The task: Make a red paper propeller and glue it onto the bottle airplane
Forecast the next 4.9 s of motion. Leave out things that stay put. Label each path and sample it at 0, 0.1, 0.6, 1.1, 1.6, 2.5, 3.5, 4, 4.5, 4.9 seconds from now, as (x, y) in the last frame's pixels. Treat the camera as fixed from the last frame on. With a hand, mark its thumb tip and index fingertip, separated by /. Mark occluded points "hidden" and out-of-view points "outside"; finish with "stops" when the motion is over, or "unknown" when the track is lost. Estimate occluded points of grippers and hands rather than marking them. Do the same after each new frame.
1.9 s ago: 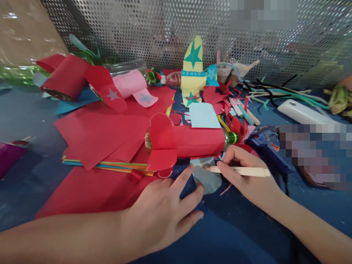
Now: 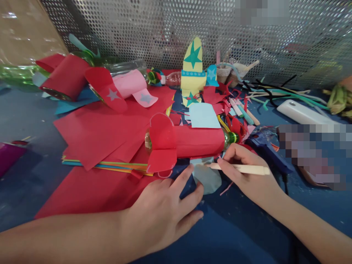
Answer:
cream marker pen: (238, 169) (239, 169) (239, 169) (252, 167) (235, 173) (232, 172) (246, 168) (239, 169) (236, 169) (236, 169)
right hand: (218, 160)/(230, 169) (218, 161)/(230, 169) (219, 160)/(231, 169) (236, 149)/(234, 169) (216, 165)/(227, 168) (215, 166)/(225, 170) (225, 161)/(234, 167) (218, 162)/(233, 170) stops

